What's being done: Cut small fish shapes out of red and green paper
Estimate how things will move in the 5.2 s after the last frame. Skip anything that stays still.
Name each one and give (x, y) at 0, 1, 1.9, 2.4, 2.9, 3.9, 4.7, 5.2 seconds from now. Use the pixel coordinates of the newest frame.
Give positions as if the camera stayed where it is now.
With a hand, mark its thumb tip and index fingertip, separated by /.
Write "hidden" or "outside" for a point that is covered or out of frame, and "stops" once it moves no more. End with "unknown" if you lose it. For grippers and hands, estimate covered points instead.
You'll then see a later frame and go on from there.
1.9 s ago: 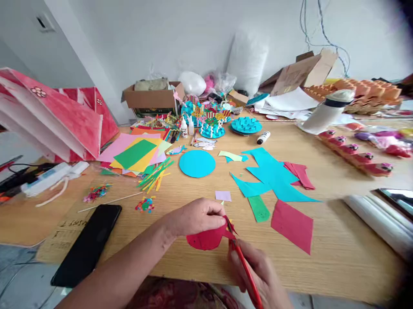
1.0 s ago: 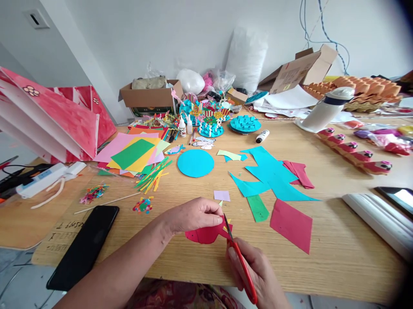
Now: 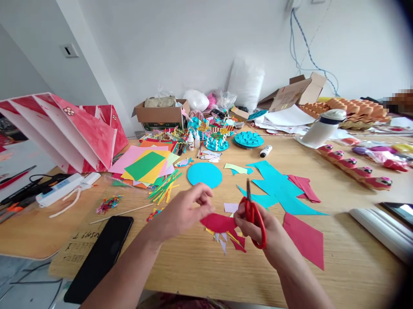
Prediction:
red-handled scissors: (252, 215) (253, 203) (237, 234) (236, 228) (238, 229) (241, 235) (242, 239) (245, 242)
red paper fish cutout: (218, 223) (219, 192) (209, 176) (212, 176) (215, 177) (218, 181) (221, 185) (225, 189)
left hand: (215, 207)/(214, 201) (228, 203)/(223, 206) (221, 191)/(221, 195) (221, 192)/(222, 195) (223, 194)/(224, 197) (226, 199)/(226, 203) (226, 201)/(226, 205) (232, 206)/(229, 210)
right hand: (234, 220)/(240, 217) (233, 204)/(239, 205) (228, 231)/(233, 249) (226, 223)/(232, 244) (226, 223)/(239, 245) (231, 229)/(239, 253) (231, 233)/(242, 256) (233, 237)/(246, 260)

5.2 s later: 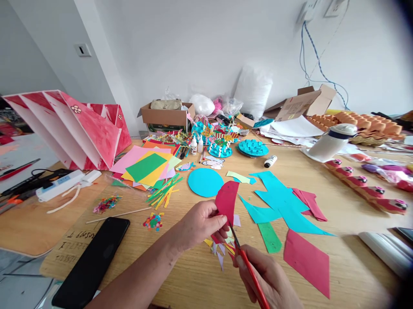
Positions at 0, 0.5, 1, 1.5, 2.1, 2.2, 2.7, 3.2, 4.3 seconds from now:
red-handled scissors: (245, 261) (246, 263) (246, 265) (247, 266) (247, 267) (248, 266) (249, 266) (247, 266) (248, 271)
red paper fish cutout: (226, 201) (227, 202) (229, 205) (230, 206) (231, 209) (232, 208) (233, 208) (232, 208) (230, 213)
right hand: (233, 254)/(245, 281) (233, 255)/(244, 279) (233, 260)/(239, 281) (236, 262)/(244, 285) (236, 259)/(241, 283) (236, 258)/(241, 282) (236, 260)/(246, 282) (236, 257)/(240, 280) (236, 263)/(241, 286)

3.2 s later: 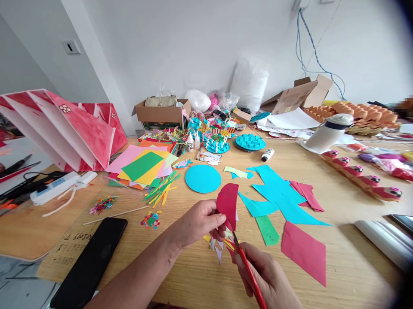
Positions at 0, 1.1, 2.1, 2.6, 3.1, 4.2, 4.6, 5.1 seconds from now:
red paper fish cutout: (227, 203) (225, 208) (227, 209) (228, 211) (228, 211) (229, 214) (229, 217) (231, 217)
left hand: (231, 218)/(228, 223) (232, 217)/(231, 219) (237, 220)/(238, 222) (239, 220)/(240, 228) (237, 221)/(235, 228) (242, 224)/(242, 232) (243, 228)/(241, 234) (244, 228)/(244, 235)
right hand: (233, 251)/(237, 273) (233, 257)/(239, 279) (238, 251)/(230, 267) (239, 249)/(232, 266) (239, 251)/(231, 268) (239, 254)/(234, 275) stops

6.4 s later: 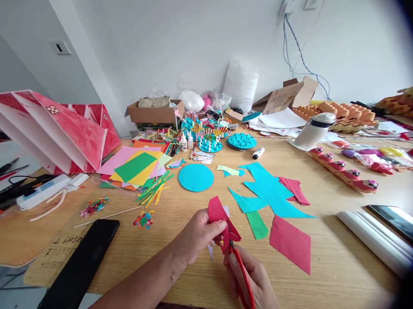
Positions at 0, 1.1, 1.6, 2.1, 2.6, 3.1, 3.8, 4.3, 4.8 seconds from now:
red paper fish cutout: (219, 216) (220, 219) (219, 220) (220, 221) (220, 220) (222, 223) (221, 225) (222, 229) (222, 231)
right hand: (228, 252)/(234, 276) (231, 253)/(237, 277) (229, 255)/(230, 277) (229, 255)/(227, 274) (231, 254)/(232, 279) (230, 254)/(228, 276) (230, 257)/(231, 279) (229, 257)/(234, 283) (230, 259)/(235, 285)

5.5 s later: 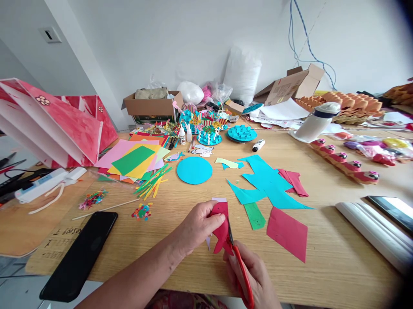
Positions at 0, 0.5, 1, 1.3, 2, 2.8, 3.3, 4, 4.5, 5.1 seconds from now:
red paper fish cutout: (221, 224) (220, 224) (221, 225) (221, 225) (219, 228) (220, 228) (222, 232) (220, 232) (221, 236) (221, 236)
left hand: (227, 217)/(222, 222) (226, 215)/(222, 221) (227, 217)/(223, 222) (227, 217)/(222, 221) (225, 217)/(219, 222) (226, 216)/(220, 223) (228, 221)/(224, 226) (227, 219)/(222, 226) (232, 222)/(225, 230) (230, 219)/(222, 228)

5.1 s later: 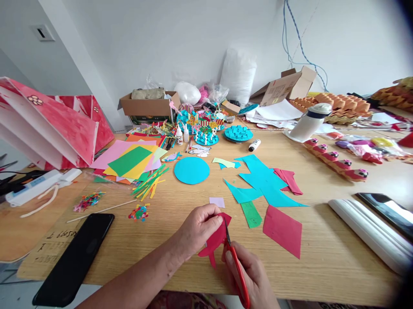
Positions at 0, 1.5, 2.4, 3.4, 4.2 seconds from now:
red-handled scissors: (234, 256) (235, 258) (243, 224) (225, 190) (206, 197)
red paper fish cutout: (217, 234) (218, 242) (209, 235) (189, 194) (168, 201)
left hand: (226, 218)/(218, 226) (229, 225)/(223, 234) (217, 224)/(212, 231) (172, 205)/(182, 205) (184, 199)/(178, 212)
right hand: (224, 250)/(230, 274) (227, 252)/(232, 275) (222, 227)/(229, 227) (207, 192)/(215, 190) (186, 197)/(194, 197)

